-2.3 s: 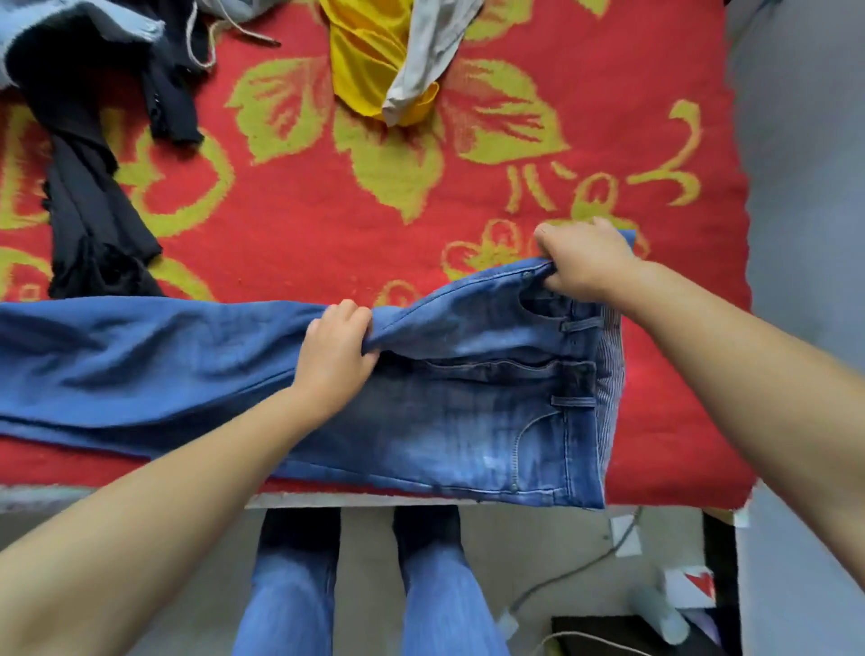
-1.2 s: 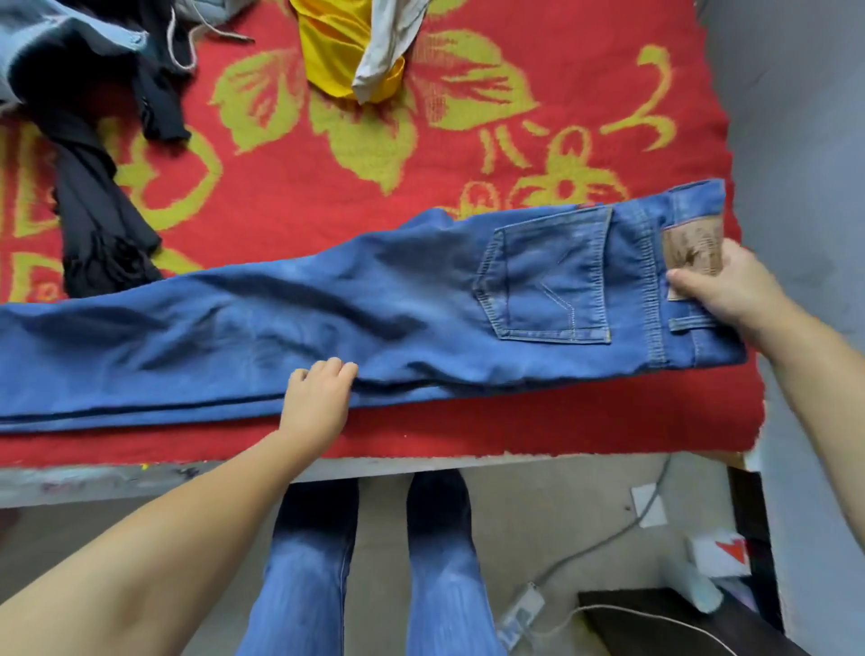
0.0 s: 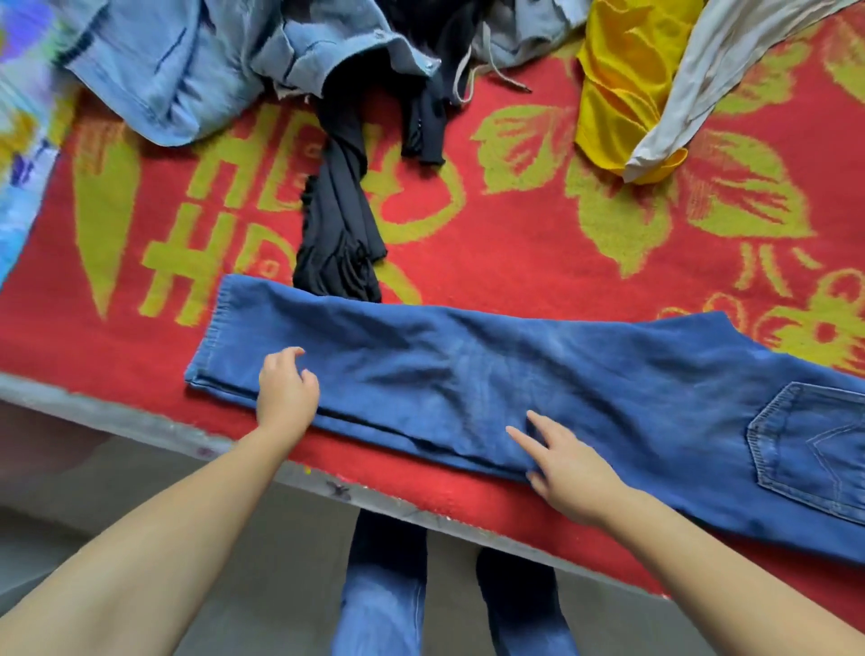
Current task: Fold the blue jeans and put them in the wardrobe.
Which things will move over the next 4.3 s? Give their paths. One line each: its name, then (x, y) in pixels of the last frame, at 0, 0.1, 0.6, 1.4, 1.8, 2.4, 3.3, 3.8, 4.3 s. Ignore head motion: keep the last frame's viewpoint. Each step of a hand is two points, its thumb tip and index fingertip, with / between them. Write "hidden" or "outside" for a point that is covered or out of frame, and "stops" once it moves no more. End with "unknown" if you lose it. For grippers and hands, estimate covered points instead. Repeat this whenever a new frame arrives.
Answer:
blue jeans: (541, 395) (535, 390) (484, 378) (458, 373) (479, 356) (612, 409) (733, 428) outside outside
left hand: (302, 373)/(298, 354) (268, 363)/(246, 340) (249, 327)/(234, 343) (234, 331)/(219, 328) (348, 366)/(361, 301) (405, 393)/(380, 334) (580, 383)/(536, 336) (862, 402)/(846, 414) (850, 406)/outside
right hand: (528, 467)/(508, 422) (485, 469)/(471, 420) (399, 422)/(408, 395) (322, 398)/(315, 353) (350, 285)/(326, 312) (472, 417)/(503, 371) (732, 430)/(776, 401) outside/(850, 368) outside

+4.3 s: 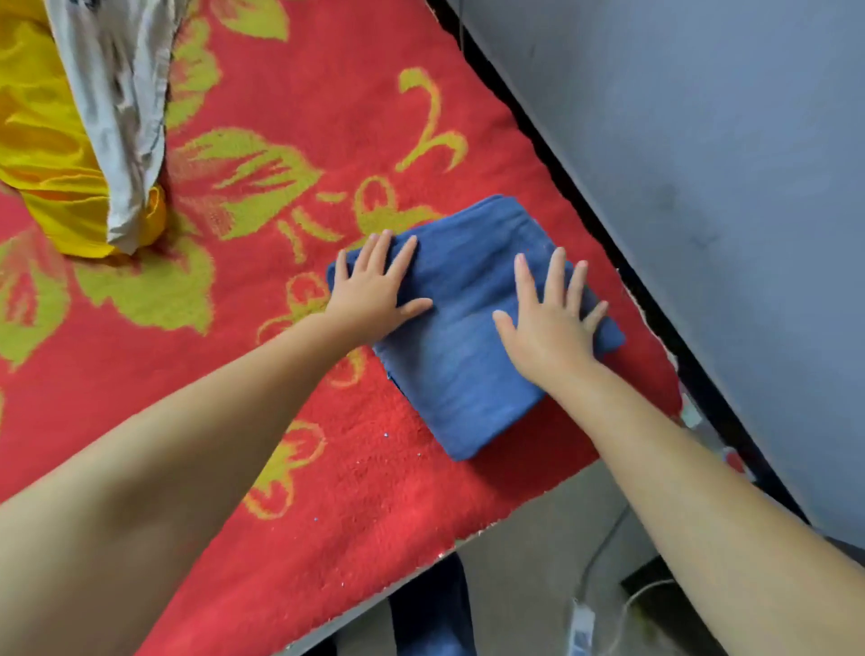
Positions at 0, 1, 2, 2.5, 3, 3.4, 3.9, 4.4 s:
blue jeans: (466, 318) (467, 362) outside hidden hidden hidden outside outside
left hand: (428, 298)/(409, 239) (412, 446)/(436, 409) outside unknown
right hand: (504, 313)/(531, 258) (483, 446)/(471, 390) outside unknown

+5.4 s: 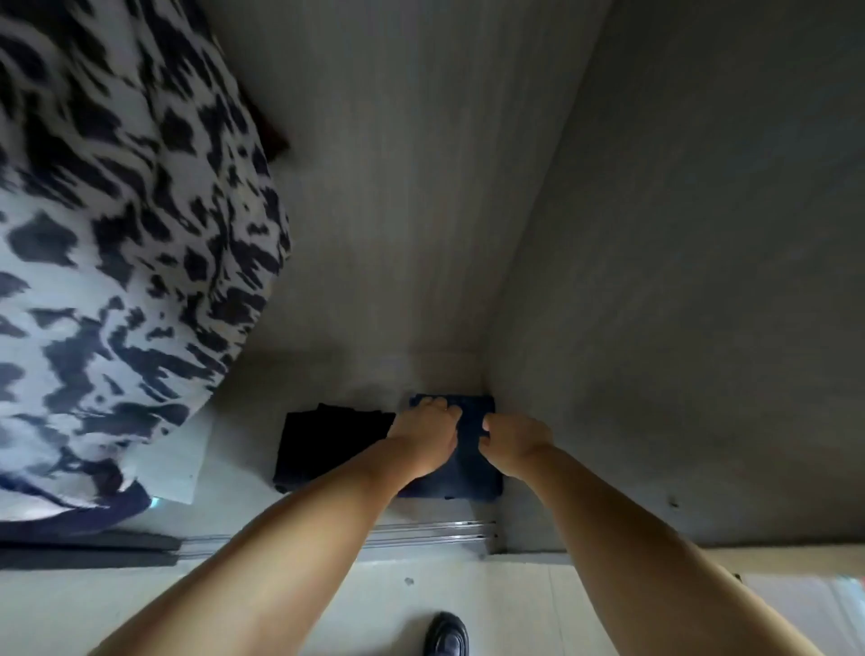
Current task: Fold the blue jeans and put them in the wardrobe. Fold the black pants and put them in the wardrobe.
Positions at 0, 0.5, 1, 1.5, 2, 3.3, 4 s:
left hand: (455, 421)/(455, 406) (460, 498)/(451, 493) outside unknown
right hand: (483, 431)/(486, 426) (523, 534)/(515, 486) outside unknown

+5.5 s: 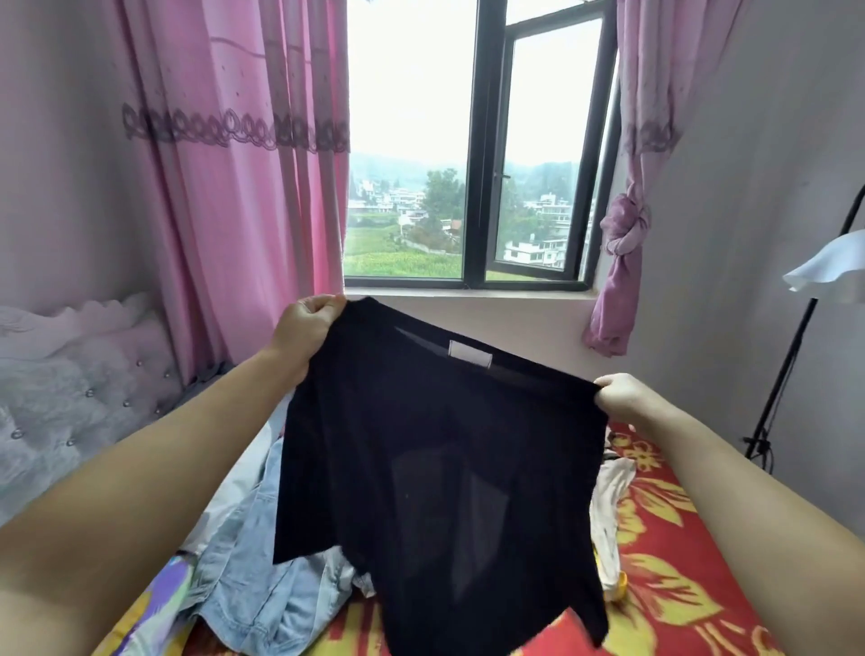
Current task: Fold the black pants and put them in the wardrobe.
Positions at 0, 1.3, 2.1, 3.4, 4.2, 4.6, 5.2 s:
black short-sleeved top: (453, 480) (464, 497) (500, 492) (436, 483) (480, 474) (490, 473) (600, 467)
left hand: (345, 295)/(353, 302) (456, 335)/(463, 345) (480, 326)/(489, 333) (476, 278)/(476, 291) (515, 314)/(511, 326) (496, 348)/(492, 362) (475, 377)/(488, 376)
right hand: (602, 407)/(587, 414) (472, 323)/(453, 340) (492, 330)/(484, 310) (455, 448)/(461, 444) (512, 432)/(483, 449) (602, 500)/(613, 514) (734, 444)/(718, 432)

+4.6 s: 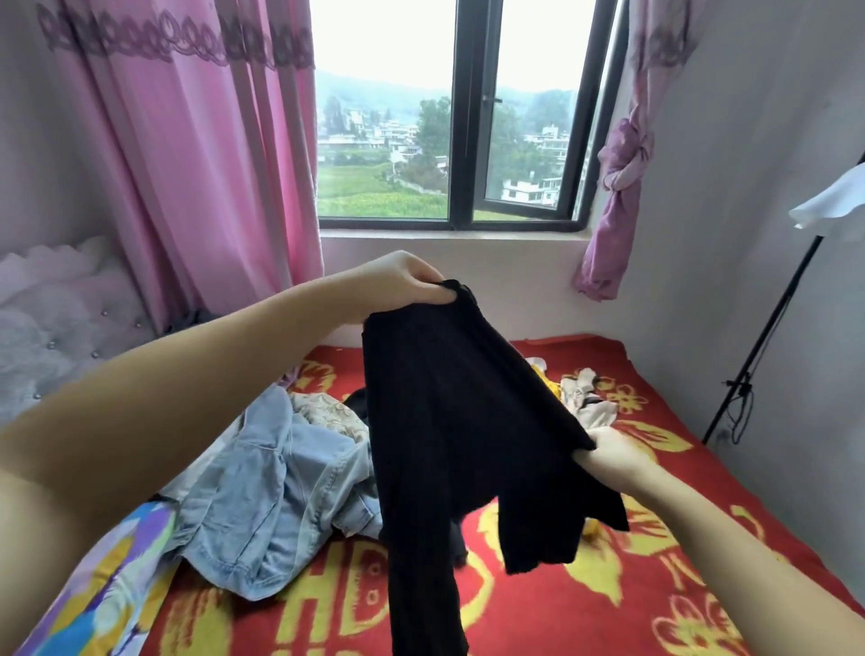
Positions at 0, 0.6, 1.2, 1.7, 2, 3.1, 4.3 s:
black short-sleeved top: (459, 426) (576, 417) (404, 634) (403, 638) (408, 635) (413, 632) (423, 635)
left hand: (456, 296)/(452, 312) (443, 327)/(457, 326) outside outside outside outside outside
right hand: (570, 455)/(580, 470) (714, 396)/(699, 384) outside outside outside (512, 654)/outside (539, 537)/(550, 519)

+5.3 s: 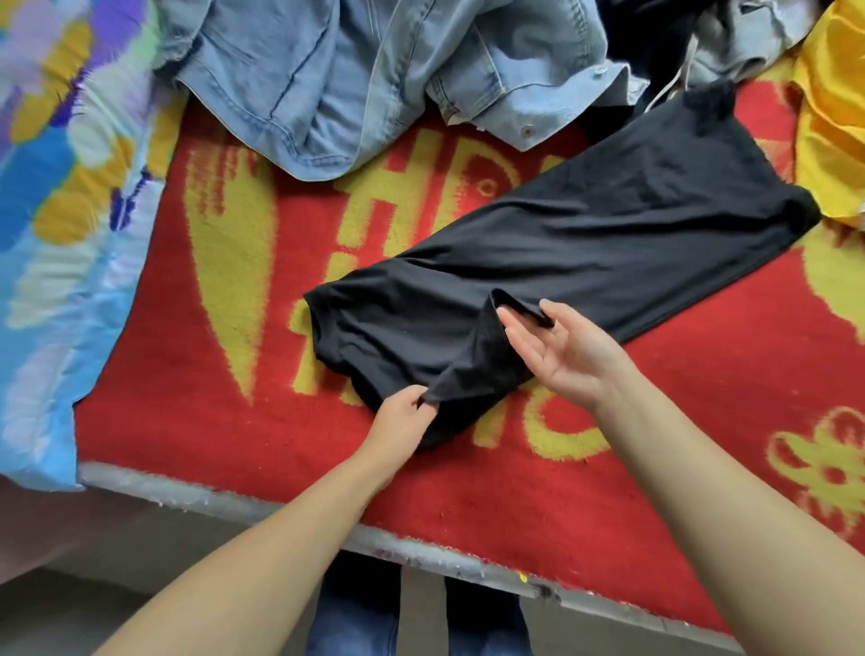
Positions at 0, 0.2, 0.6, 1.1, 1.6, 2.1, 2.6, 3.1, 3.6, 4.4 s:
black short-sleeved top: (541, 264) (536, 261) (540, 265) (489, 346) (554, 299) (557, 294) (500, 353) (512, 345) (512, 362) (531, 324)
left hand: (434, 407)/(442, 409) (366, 373)/(370, 376) (366, 297)/(360, 285) (285, 384)/(283, 400) (463, 294)/(469, 277) (381, 327)/(447, 324) (439, 305)/(443, 309) (386, 359)/(463, 348) (463, 283)/(476, 289) (459, 327)/(519, 300)
right hand: (532, 306)/(514, 310) (471, 338)/(468, 323) (421, 418)/(392, 363) (394, 531)/(366, 453) (490, 410)/(538, 383) (463, 435)/(465, 375) (547, 418)/(550, 400) (474, 460)/(488, 397) (608, 374)/(586, 343) (557, 374)/(546, 312)

